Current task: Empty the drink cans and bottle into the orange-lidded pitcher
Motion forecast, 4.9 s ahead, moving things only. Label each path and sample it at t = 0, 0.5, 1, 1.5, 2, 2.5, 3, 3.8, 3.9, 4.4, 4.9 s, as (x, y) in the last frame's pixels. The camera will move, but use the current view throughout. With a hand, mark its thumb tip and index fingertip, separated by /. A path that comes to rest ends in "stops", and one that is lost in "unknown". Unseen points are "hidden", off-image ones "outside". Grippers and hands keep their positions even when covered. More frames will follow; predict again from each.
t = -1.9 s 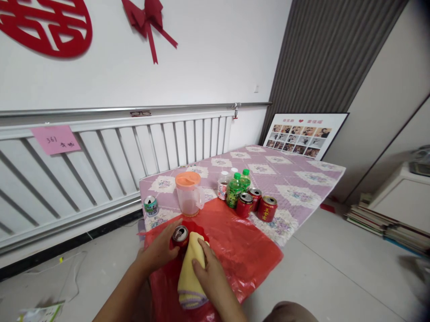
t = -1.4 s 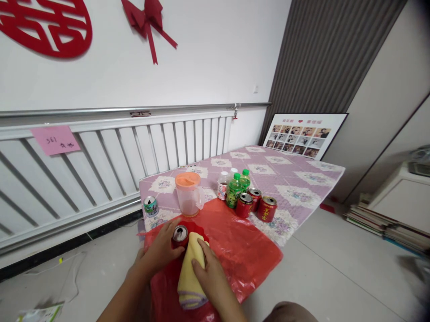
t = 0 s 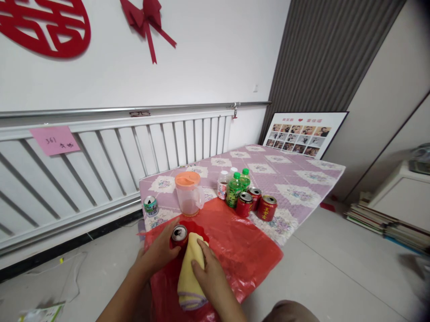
folded yellow cloth: (191, 272) (188, 281) (189, 275) (191, 270) (192, 266) (193, 268) (226, 253) (234, 256) (233, 257) (235, 260) (235, 260)
right hand: (196, 261)/(198, 239) (192, 267)/(193, 244) (195, 259)/(196, 240) (195, 256)/(197, 238) (196, 252)/(198, 234) (197, 255)/(198, 236) (228, 243)/(227, 228) (237, 239)/(234, 224) (230, 239)/(231, 223) (220, 250)/(224, 231) (221, 250)/(224, 231)

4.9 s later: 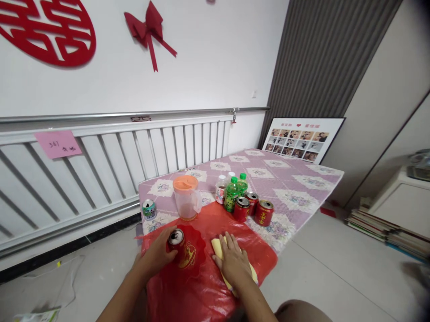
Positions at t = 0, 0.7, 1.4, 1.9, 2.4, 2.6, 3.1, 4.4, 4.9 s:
red drink can: (177, 242) (178, 244) (178, 243) (177, 245) (206, 226) (230, 220) (255, 223) stops
folded yellow cloth: (231, 265) (240, 260) (234, 264) stops
left hand: (172, 251)/(178, 229) (171, 252)/(178, 228) (177, 250)/(176, 226) (178, 249)/(173, 228) (210, 228)/(204, 209) (234, 224)/(229, 203) (259, 227)/(257, 209) (261, 227)/(261, 212) (258, 233)/(247, 215)
right hand: (217, 254)/(221, 236) (215, 257)/(212, 239) (258, 235)/(254, 232) (264, 235)/(260, 232) (280, 234)/(273, 232) (283, 234)/(276, 232) (280, 236)/(273, 234) (268, 238)/(264, 228) (267, 236)/(263, 227)

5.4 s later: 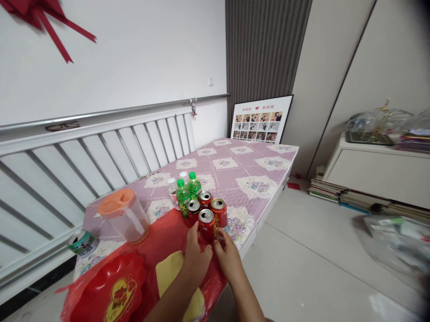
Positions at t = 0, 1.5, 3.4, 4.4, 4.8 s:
teal drink can: (83, 243) (83, 243) (79, 239) (106, 282) (103, 284)
left hand: (207, 247)/(199, 222) outside/(193, 273) (72, 247)/(84, 223) (101, 294)/(103, 257) (95, 300)/(96, 258)
right hand: (216, 239)/(216, 227) (207, 257)/(209, 250) (148, 267)/(156, 263) (148, 269)/(151, 267) (147, 270)/(150, 268)

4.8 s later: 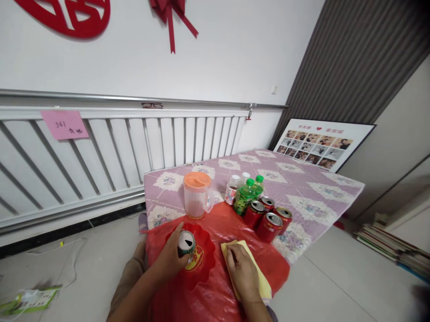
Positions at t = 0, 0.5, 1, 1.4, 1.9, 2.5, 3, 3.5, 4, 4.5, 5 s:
teal drink can: (186, 245) (188, 247) (188, 248) (188, 248) (188, 246) (185, 244) (183, 238) stops
orange-lidded clear pitcher: (196, 195) (196, 195) (196, 195) (196, 195) (196, 195) (196, 195) (196, 195) (196, 195) (194, 191) (201, 186) (217, 216)
right hand: (228, 249)/(225, 248) (230, 251)/(226, 251) (231, 252)/(227, 253) (232, 253)/(227, 253) (230, 252)/(226, 252) (226, 250)/(224, 252) (222, 248)/(222, 249) (212, 196)/(214, 197) (203, 181)/(202, 190) (210, 162)/(218, 177) (220, 188)/(230, 202)

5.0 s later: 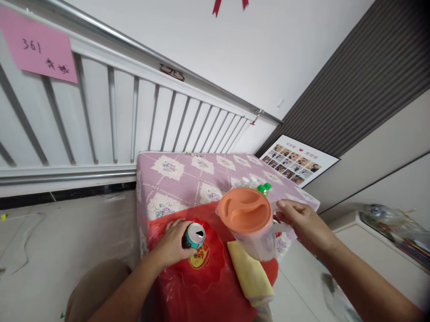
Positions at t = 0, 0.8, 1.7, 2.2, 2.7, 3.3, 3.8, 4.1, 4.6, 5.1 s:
orange-lidded clear pitcher: (250, 224) hidden (236, 229) stops

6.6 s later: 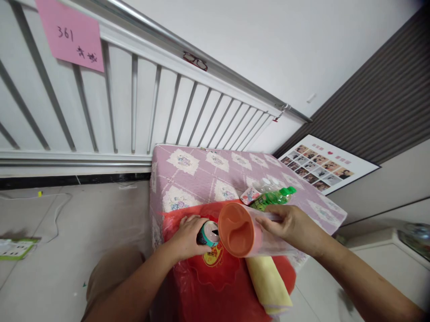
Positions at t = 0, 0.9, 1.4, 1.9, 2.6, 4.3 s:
orange-lidded clear pitcher: (254, 233) (253, 232) (252, 232) (252, 232) (254, 233) (226, 187)
right hand: (255, 216)/(272, 227) (255, 216)/(272, 227) (254, 216)/(272, 226) (253, 216)/(273, 225) (260, 213)/(274, 225) (252, 187)/(248, 192)

